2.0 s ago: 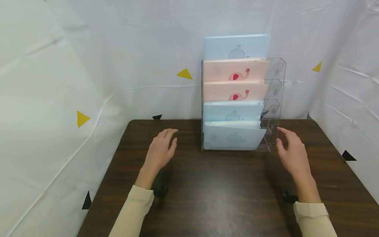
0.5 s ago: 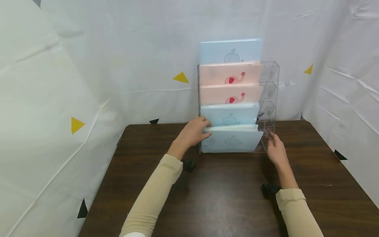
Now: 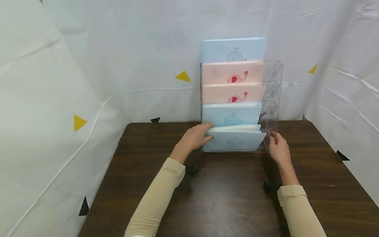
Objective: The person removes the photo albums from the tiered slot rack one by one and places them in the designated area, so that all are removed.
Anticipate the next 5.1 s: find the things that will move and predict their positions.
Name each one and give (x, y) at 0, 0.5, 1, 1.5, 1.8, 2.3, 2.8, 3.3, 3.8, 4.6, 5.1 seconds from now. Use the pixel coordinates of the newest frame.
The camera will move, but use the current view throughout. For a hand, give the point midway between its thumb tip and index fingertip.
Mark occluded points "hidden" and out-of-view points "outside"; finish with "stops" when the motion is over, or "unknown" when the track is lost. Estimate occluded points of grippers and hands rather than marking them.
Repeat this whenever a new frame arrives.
light blue whale photo album: (233, 140) (237, 140) (238, 136) (215, 123) (192, 115) (171, 122) (172, 130) (175, 130) stops
left hand: (214, 133) (217, 133) (217, 125) (190, 112) (166, 107) (150, 113) (155, 116) (158, 119) (156, 122) (159, 118) (185, 102)

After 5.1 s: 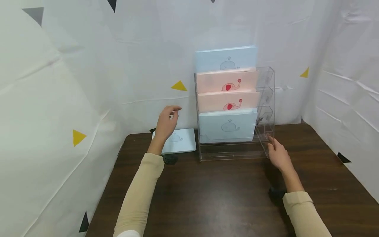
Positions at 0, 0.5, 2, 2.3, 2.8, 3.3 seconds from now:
light blue whale photo album: (227, 126) (227, 126) (233, 128) (235, 129) (238, 128) (238, 124)
left hand: (181, 110) (201, 114) (212, 126) (215, 128) (220, 124) (215, 115)

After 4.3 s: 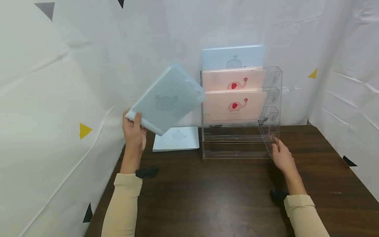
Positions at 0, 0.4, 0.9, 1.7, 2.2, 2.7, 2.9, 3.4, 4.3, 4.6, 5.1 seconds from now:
light blue whale photo album: (166, 101) (141, 109) (132, 126) (135, 145) (137, 146) stops
left hand: (142, 110) (121, 121) (118, 136) (123, 152) (119, 156) (129, 139) (142, 122) (199, 99) (212, 97) stops

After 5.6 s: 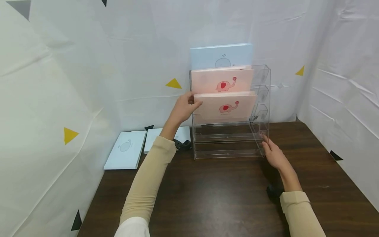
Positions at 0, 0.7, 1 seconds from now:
left hand: (201, 102) (205, 97) (204, 92)

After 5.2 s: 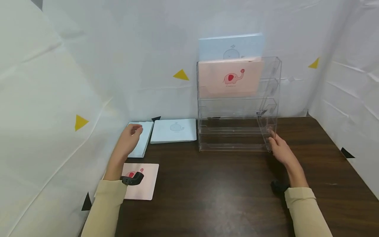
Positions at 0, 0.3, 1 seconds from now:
left hand: (145, 126) (161, 107) (194, 73)

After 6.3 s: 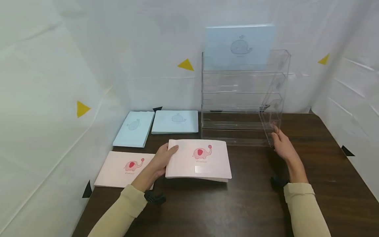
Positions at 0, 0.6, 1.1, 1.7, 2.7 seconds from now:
pink elephant photo album: (198, 159) (194, 160) (194, 164) stops
left hand: (181, 144) (177, 146) (172, 148) (170, 146) (174, 92)

